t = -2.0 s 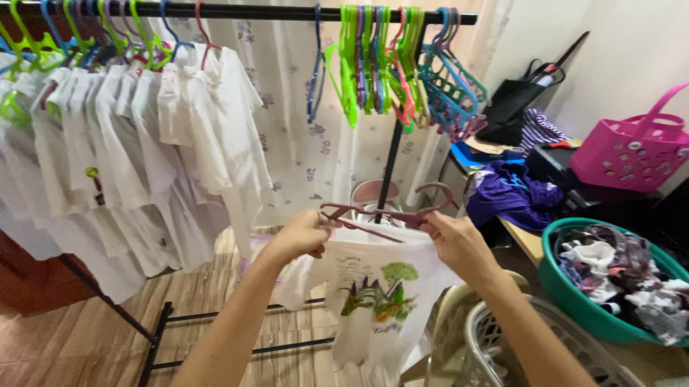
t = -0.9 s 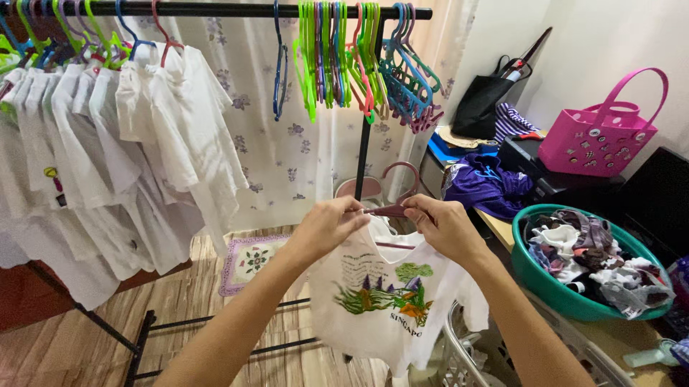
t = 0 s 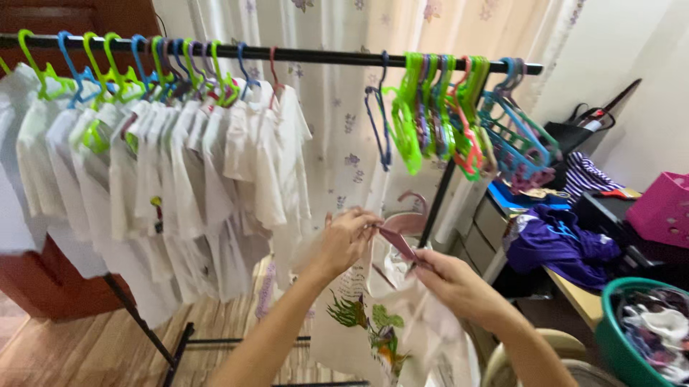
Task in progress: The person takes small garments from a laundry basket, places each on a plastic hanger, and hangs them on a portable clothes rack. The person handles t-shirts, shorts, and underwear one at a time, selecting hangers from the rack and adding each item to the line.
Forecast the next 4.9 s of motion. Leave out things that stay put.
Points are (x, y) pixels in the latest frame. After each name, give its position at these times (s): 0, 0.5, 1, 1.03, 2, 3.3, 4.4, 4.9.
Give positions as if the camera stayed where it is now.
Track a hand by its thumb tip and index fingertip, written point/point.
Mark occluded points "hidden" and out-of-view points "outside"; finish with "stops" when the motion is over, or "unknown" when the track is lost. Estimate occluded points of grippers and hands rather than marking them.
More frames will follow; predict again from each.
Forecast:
white Singapore print t-shirt: (388, 328) (315, 169) (301, 178) (295, 179) (228, 149) hidden hidden hidden
mauve plastic hanger: (398, 236) (331, 88) (298, 95) (289, 96) hidden hidden hidden hidden
left hand: (371, 230)/(373, 221) (340, 193)/(311, 155) (306, 222)/(308, 229) (303, 222)/(305, 225) (282, 274)/(282, 262) outside outside (581, 384)/(584, 364)
right hand: (417, 269)/(407, 257) (344, 112)/(334, 115) (304, 119)/(299, 126) (295, 120)/(293, 126) (237, 173)/(244, 154) outside outside outside

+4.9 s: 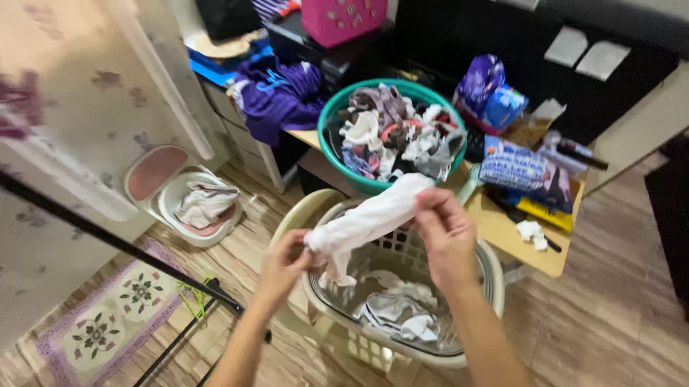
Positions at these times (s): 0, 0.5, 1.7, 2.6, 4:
white shorts with cartoon print: (366, 224) (230, 275) outside outside outside
left hand: (315, 261)/(313, 238) (106, 307)/(113, 295) outside outside outside
right hand: (421, 209)/(420, 198) (343, 193)/(342, 168) (86, 374)/(96, 374) (108, 360)/(90, 373) (179, 376)/(186, 375)

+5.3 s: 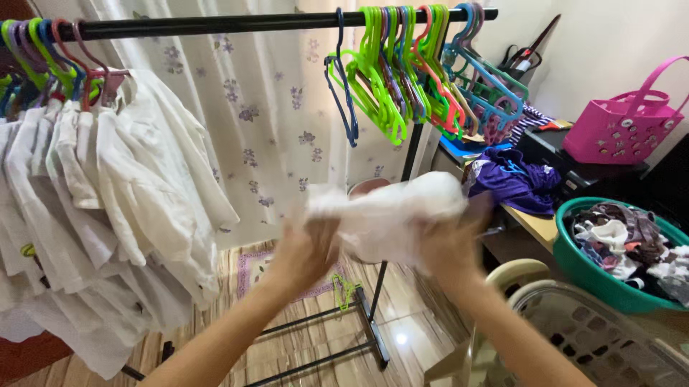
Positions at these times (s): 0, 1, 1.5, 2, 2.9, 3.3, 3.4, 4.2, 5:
white shorts with cartoon print: (385, 220) (343, 251) (383, 228) (373, 264) (352, 236) (373, 247) (383, 252) (432, 272) (371, 293)
lime green plastic hanger: hidden hidden hidden hidden (428, 72) (460, 157) (439, 176) (437, 210) (366, 217)
left hand: (332, 254)/(326, 228) (356, 198)/(367, 202) (311, 205)/(325, 195) (352, 233)/(357, 209) (354, 198)/(357, 175) (379, 205)/(389, 186) (388, 204)/(398, 184) (392, 237)/(388, 203) (310, 241)/(310, 235)
right hand: (414, 243)/(407, 228) (373, 189)/(372, 176) (450, 185)/(434, 175) (422, 143)/(420, 132) (431, 100)/(439, 95) (465, 189)/(459, 183) (445, 205)/(437, 203) (468, 212)/(465, 208) (450, 237)/(442, 229)

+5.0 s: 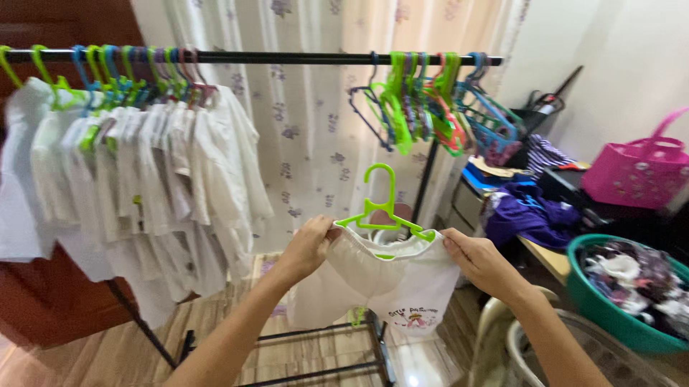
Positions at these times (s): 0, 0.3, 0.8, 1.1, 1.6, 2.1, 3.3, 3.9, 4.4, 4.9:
white shorts with cartoon print: (377, 282) (337, 255) (277, 151) (245, 176) (233, 158) stops
lime green plastic hanger: (381, 220) (335, 186) (240, 70) (224, 88) hidden hidden hidden hidden hidden (221, 93)
white bra with lettered band: hidden hidden hidden hidden outside outside outside (636, 306) (508, 255) (406, 243)
left hand: (333, 235)/(334, 231) (305, 198)/(302, 199) (273, 152)/(269, 147) (254, 163)/(262, 154) (357, 230)/(369, 190) (520, 346)/(533, 321) outside/(556, 385) (559, 290)/(565, 303) (491, 246)/(500, 244) (406, 238)/(417, 215)
right hand: (447, 243)/(443, 238) (391, 209)/(396, 212) (278, 95)/(288, 101) (248, 129)/(256, 129) (363, 190)/(370, 179) outside outside (681, 301)/(672, 299) (527, 260)/(512, 265) (409, 270)/(414, 258)

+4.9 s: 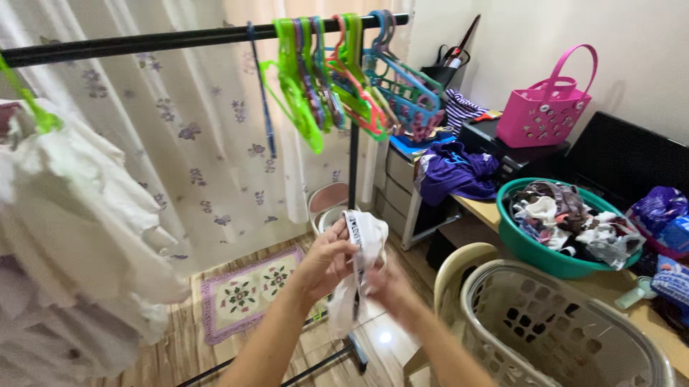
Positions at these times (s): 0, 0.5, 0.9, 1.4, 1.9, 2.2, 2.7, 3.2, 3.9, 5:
white bra with lettered band: (357, 253) (300, 273) (335, 290) (349, 288) (284, 280) (269, 291) (296, 279) (358, 283) (377, 260) (331, 238)
left hand: (356, 247)/(362, 216) (234, 244)/(244, 237) (292, 284)/(284, 266) (320, 264)/(329, 270) (274, 240)/(288, 236) (242, 250)/(250, 247) (293, 236)/(298, 239) (323, 228)/(313, 232) (356, 201)/(362, 205) (295, 193)/(307, 186)
right hand: (367, 270)/(368, 254) (368, 284)/(375, 259) (390, 292)/(381, 283) (403, 250)/(382, 248) (329, 316)/(327, 267) (317, 290)/(310, 289) (303, 294)/(306, 273) (383, 239)/(378, 244) (370, 180)/(367, 173) (377, 158)/(384, 159)

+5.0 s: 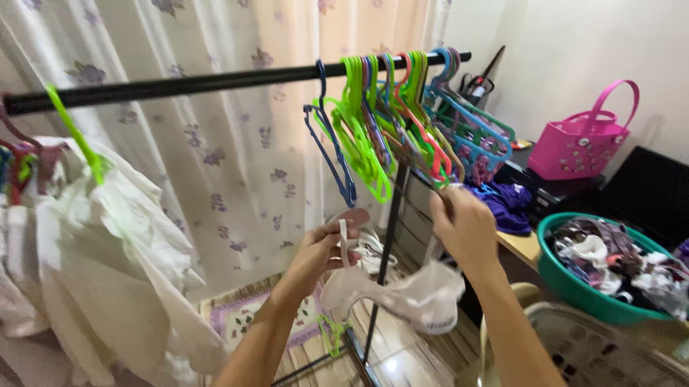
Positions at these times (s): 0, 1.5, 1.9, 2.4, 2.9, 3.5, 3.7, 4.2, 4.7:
white bra with lettered band: (396, 296) outside outside outside (257, 248) (173, 250) hidden hidden hidden
thin brown hanger: (415, 172) (536, 317) (539, 324) (425, 290) (213, 158) hidden hidden hidden hidden
left hand: (339, 232)/(349, 224) (480, 320)/(483, 313) (482, 321)/(480, 316) (362, 282)/(362, 270) (221, 229)/(191, 205) (199, 270)/(149, 240) (286, 304)/(257, 255) outside/(521, 360) outside
right hand: (437, 199)/(443, 200) (647, 353)/(626, 332) (602, 345)/(586, 324) (497, 318)/(485, 305) (263, 172)/(268, 170) (163, 200)/(188, 161) (267, 236)/(280, 191) outside/(594, 370) outside

